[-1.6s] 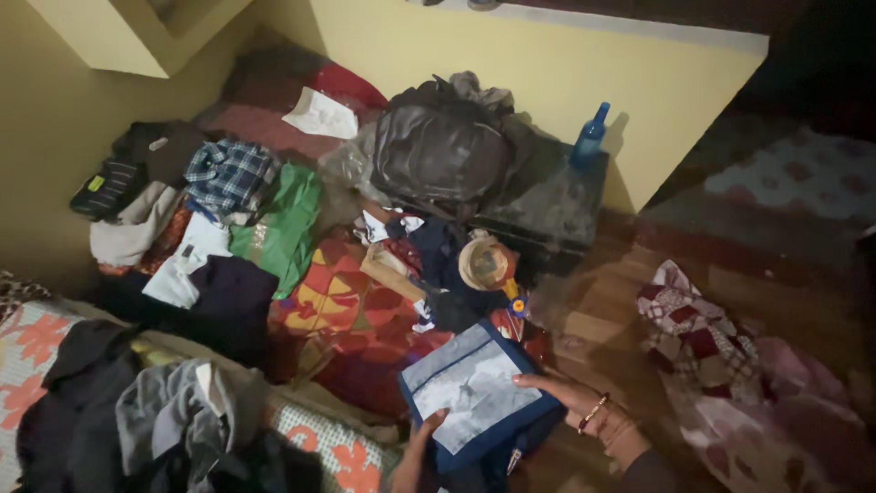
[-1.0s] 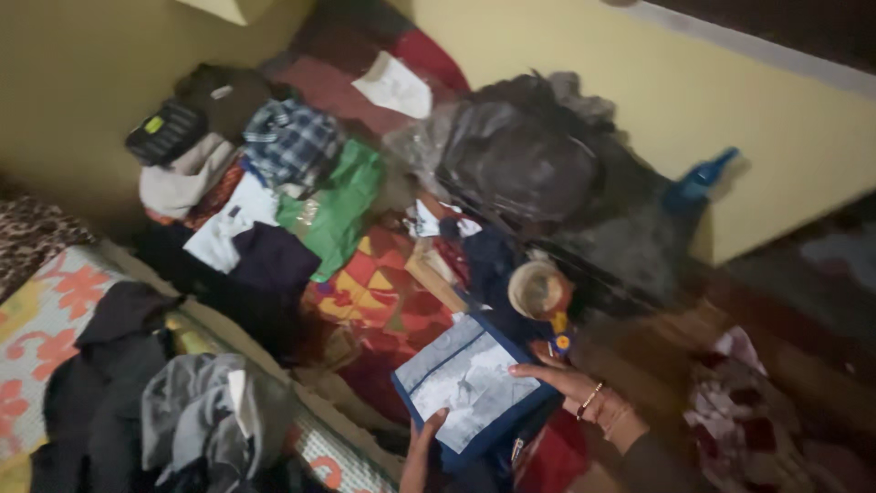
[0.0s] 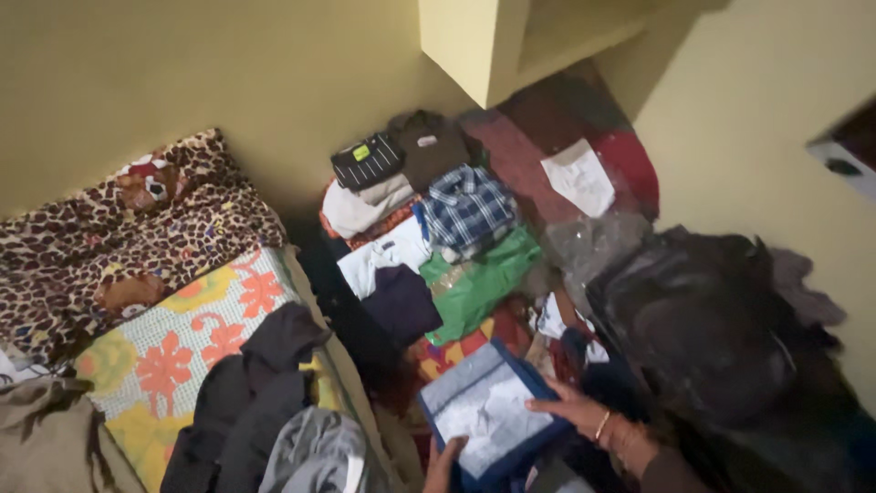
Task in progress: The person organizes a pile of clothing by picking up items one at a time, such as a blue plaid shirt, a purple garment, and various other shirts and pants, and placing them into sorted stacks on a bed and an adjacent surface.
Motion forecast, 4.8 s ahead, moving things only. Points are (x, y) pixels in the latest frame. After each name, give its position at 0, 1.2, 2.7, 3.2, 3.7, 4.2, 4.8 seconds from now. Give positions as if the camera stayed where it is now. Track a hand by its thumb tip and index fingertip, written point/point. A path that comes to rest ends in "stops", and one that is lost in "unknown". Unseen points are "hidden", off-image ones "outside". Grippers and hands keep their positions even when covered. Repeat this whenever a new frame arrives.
folded navy and grey garment: (490, 412) (439, 296) (448, 299) (448, 299) (448, 299) (448, 299) hidden
left hand: (462, 434)/(456, 422) (434, 304)/(422, 308) (435, 369)/(406, 354) outside outside outside outside
right hand: (528, 405)/(521, 389) (460, 292)/(466, 276) (453, 372)/(441, 340) outside outside outside outside

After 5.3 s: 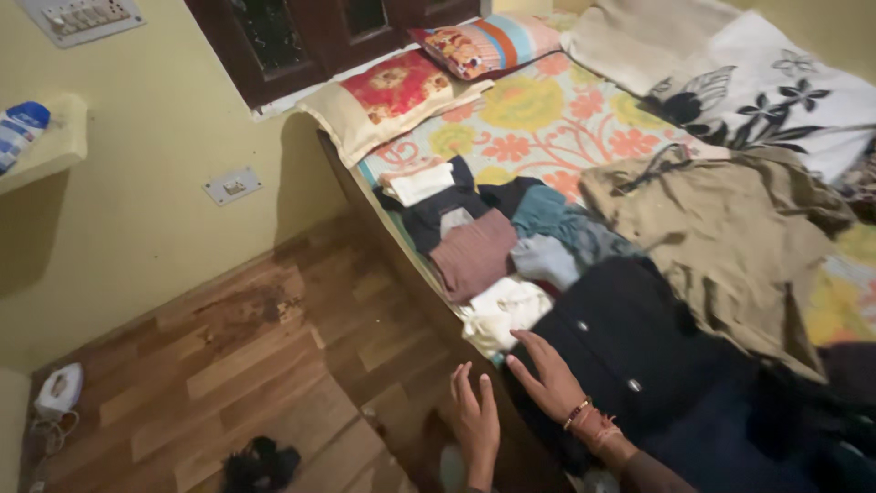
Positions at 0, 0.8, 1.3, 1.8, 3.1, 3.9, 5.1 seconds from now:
folded peach and white sweater: (419, 181) (419, 181) (404, 185) (407, 205) (406, 201) (468, 438) outside
left hand: (483, 377)/(468, 363) (375, 235)/(369, 233) (375, 196)/(376, 206) (384, 195)/(394, 210) (381, 184)/(387, 193) (444, 394)/(465, 414) outside
right hand: (513, 360)/(517, 332) (400, 212)/(409, 199) (419, 166)/(436, 162) (415, 183)/(445, 183) (408, 184)/(431, 194) (442, 486)/outside outside

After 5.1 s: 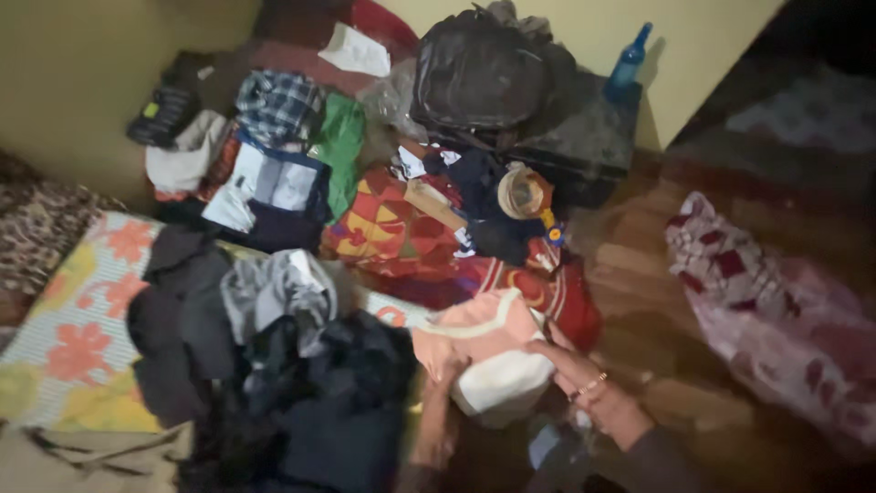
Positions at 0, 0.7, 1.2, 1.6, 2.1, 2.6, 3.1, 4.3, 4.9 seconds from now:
folded peach and white sweater: (483, 352) (486, 208) (440, 160) (448, 163) (457, 174) (410, 208) (286, 211) (248, 192) (274, 213)
left hand: (459, 375)/(459, 362) (469, 197)/(465, 195) (424, 143)/(419, 150) (442, 137)/(432, 151) (454, 153)/(440, 170) (395, 192)/(388, 210) (266, 194)/(258, 204) (265, 176)/(248, 172) (351, 178)/(322, 176)
right hand: (534, 353)/(545, 330) (522, 181)/(515, 168) (474, 125)/(466, 122) (478, 126)/(468, 124) (482, 127)/(469, 128) (418, 160)/(407, 160) (302, 187)/(297, 178) (265, 162)/(247, 155) (356, 141)/(326, 118)

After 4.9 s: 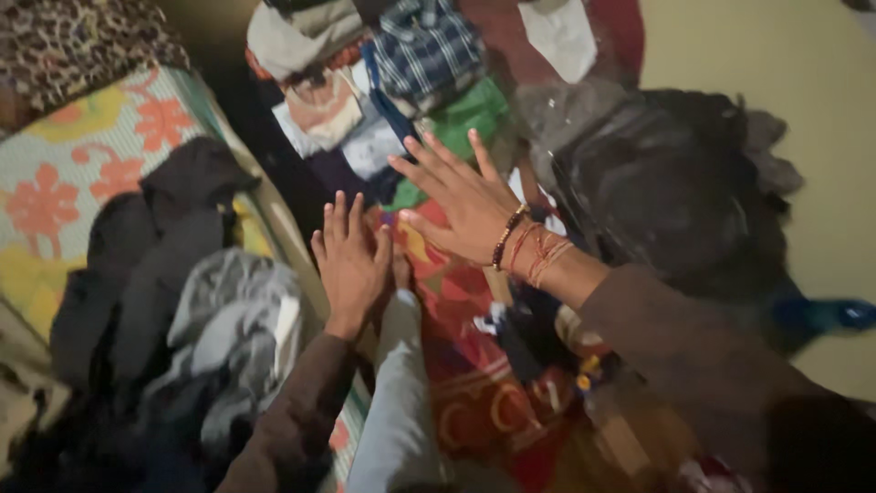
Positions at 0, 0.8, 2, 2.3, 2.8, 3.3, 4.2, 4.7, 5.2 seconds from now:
left hand: (387, 229)/(357, 197) (366, 442)/(329, 416) outside outside outside outside outside outside outside
right hand: (409, 220)/(395, 157) (387, 438)/(367, 371) outside outside outside outside outside outside outside

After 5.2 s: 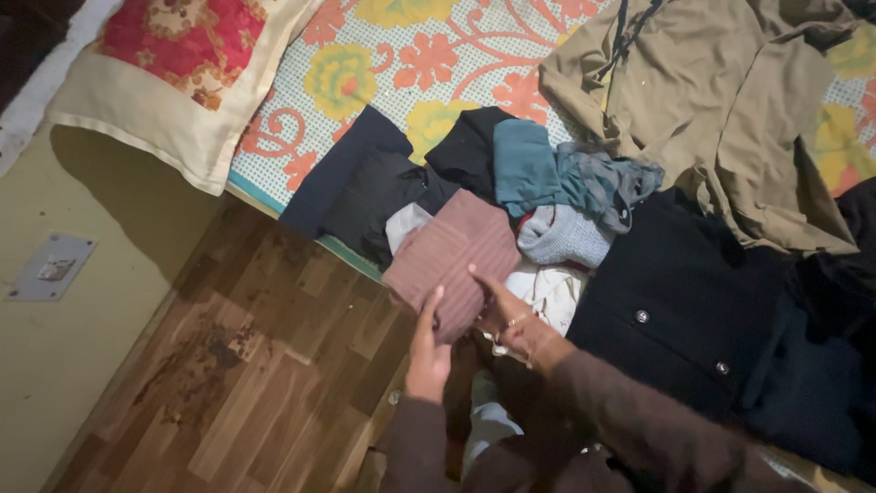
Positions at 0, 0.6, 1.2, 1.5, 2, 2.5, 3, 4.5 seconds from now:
folded mauve ribbed garment: (452, 263) (540, 266) outside outside outside outside outside outside
left hand: (446, 339)/(440, 296) (498, 320)/(488, 279) outside/(792, 462) outside outside outside outside outside
right hand: (474, 270)/(468, 282) (671, 270)/(582, 256) outside outside outside outside outside outside

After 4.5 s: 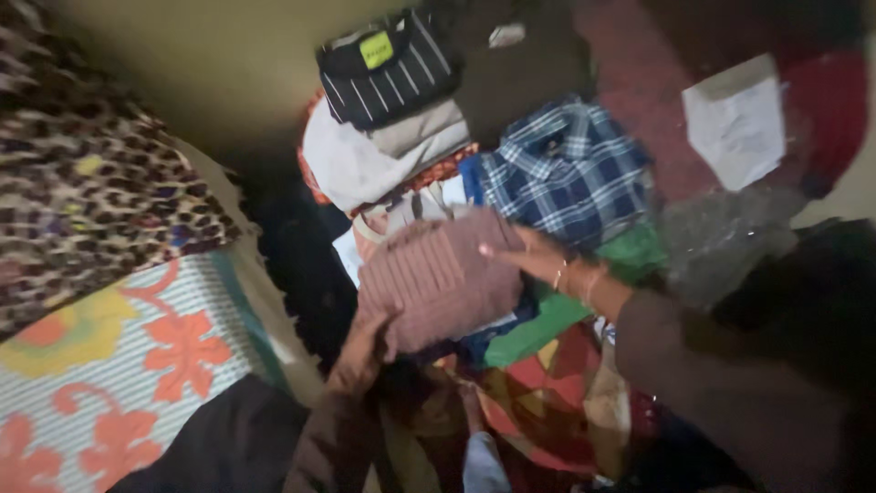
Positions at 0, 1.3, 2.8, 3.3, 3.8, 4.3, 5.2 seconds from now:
folded mauve ribbed garment: (439, 279) (430, 217) (471, 326) (471, 326) (471, 326) (471, 326) hidden
left hand: (396, 310)/(389, 297) (434, 220)/(416, 191) outside outside outside outside outside
right hand: (485, 251)/(486, 236) (445, 218)/(436, 186) outside outside outside outside outside

